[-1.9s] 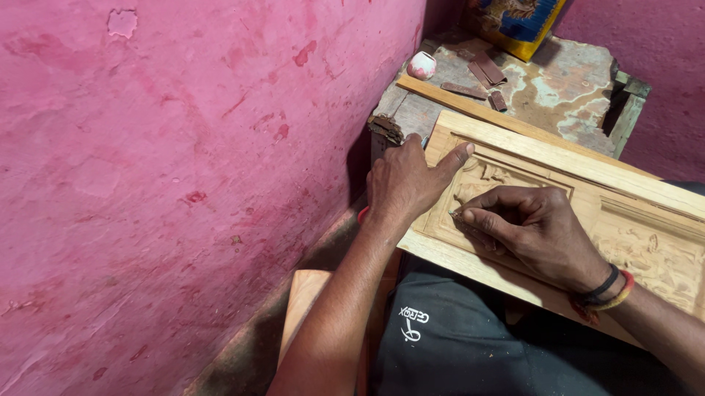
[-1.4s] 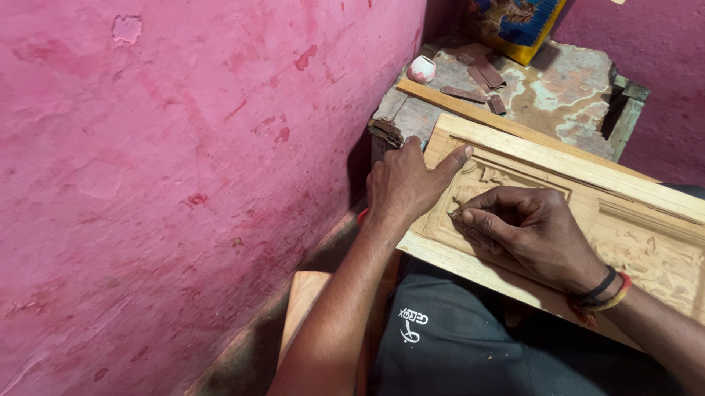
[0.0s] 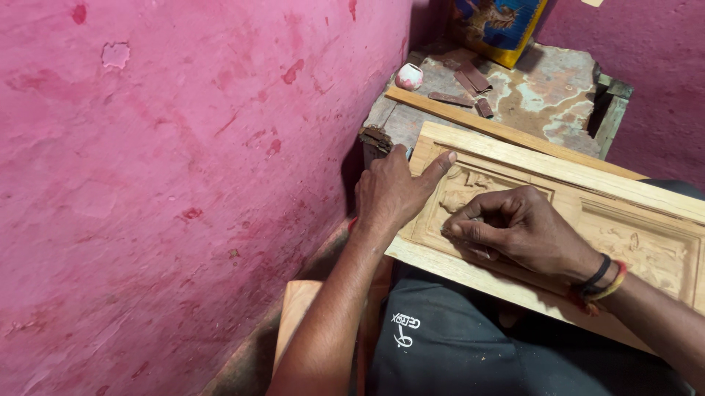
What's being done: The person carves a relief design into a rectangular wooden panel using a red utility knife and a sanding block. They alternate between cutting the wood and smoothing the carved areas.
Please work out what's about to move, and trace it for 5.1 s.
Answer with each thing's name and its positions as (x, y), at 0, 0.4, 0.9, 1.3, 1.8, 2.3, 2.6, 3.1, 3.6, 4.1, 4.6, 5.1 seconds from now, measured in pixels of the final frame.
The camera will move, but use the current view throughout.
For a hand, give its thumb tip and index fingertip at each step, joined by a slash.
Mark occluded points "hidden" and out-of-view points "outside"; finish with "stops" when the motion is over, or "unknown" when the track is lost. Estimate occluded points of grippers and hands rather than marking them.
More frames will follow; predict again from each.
folded sandpaper piece: (448, 231) (447, 232) (516, 181) (515, 169) (533, 186) (470, 213) (454, 217) (461, 245) (458, 242) stops
red utility knife: (354, 224) hidden hidden hidden hidden (361, 239) hidden hidden hidden hidden hidden hidden
left hand: (454, 159)/(406, 168) (454, 160)/(405, 167) (455, 180)/(402, 157) (452, 235)/(413, 147) (441, 217)/(409, 155) (434, 213)/(412, 152) (435, 213)/(408, 160) stops
right hand: (457, 229)/(448, 230) (457, 230)/(448, 232) (534, 172)/(517, 162) (535, 187)/(517, 160) (547, 177)/(540, 184) (471, 216)/(459, 210) (465, 212)/(459, 213) (452, 227)/(455, 241) (457, 224)/(454, 231) (459, 223)/(450, 224) stops

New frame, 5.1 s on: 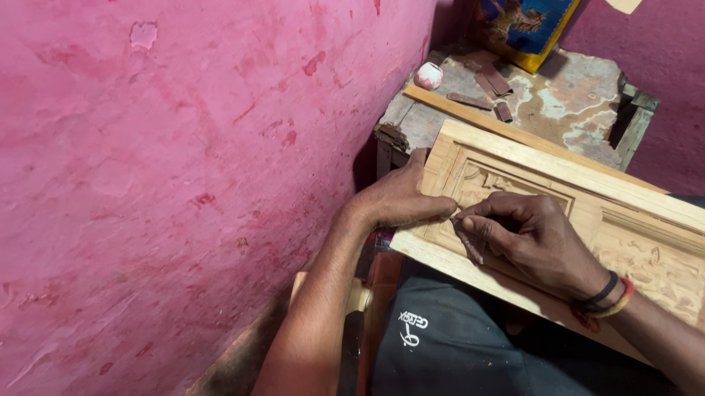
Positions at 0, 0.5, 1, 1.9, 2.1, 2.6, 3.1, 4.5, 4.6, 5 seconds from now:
folded sandpaper piece: (468, 239) (469, 238) (474, 239) (474, 243) (470, 237) (499, 210) (490, 196) (465, 219) (471, 216) (502, 196)
left hand: (451, 210)/(422, 156) (450, 212)/(424, 157) (450, 209)/(420, 157) (450, 207)/(421, 156) (449, 208)/(419, 158) (448, 208)/(420, 160) (441, 224)/(411, 161) (449, 212)/(418, 161) (450, 212)/(417, 161) (450, 227)/(417, 156)
right hand: (472, 222)/(462, 225) (471, 227)/(465, 230) (470, 223)/(462, 227) (468, 228)/(462, 233) (469, 220)/(460, 229) (507, 191)/(492, 181) (496, 210)/(486, 188) (474, 220)/(464, 214) (479, 214)/(471, 208) (511, 186)/(502, 174)

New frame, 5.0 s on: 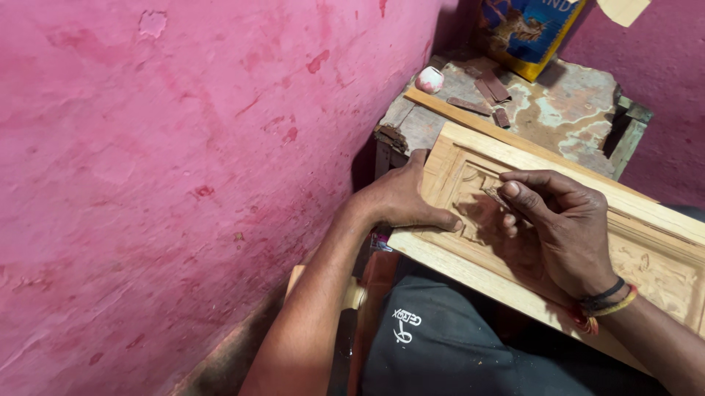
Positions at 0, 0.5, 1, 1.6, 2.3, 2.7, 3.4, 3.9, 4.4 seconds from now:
folded sandpaper piece: (503, 199) (529, 182) (539, 178) (532, 182) (526, 172) (525, 186) (523, 186) (530, 181) (541, 181)
red utility knife: hidden (369, 233) (364, 217) (357, 195) (377, 210) (390, 219) (388, 185) (387, 188) (392, 182)
left hand: (451, 228)/(420, 157) (451, 215)/(430, 150) (421, 138)/(413, 149) (436, 112)/(425, 140) (432, 120)/(425, 129) (412, 113)/(409, 127) (374, 115)/(389, 130) (377, 129)/(397, 132) (386, 117)/(408, 122)
right hand: (513, 190)/(505, 177) (550, 173)/(547, 158) (556, 176)/(554, 164) (547, 179)/(541, 166) (544, 174)/(542, 159) (540, 178)/(533, 162) (544, 177)/(536, 162) (552, 169)/(547, 157) (549, 185)/(544, 162)

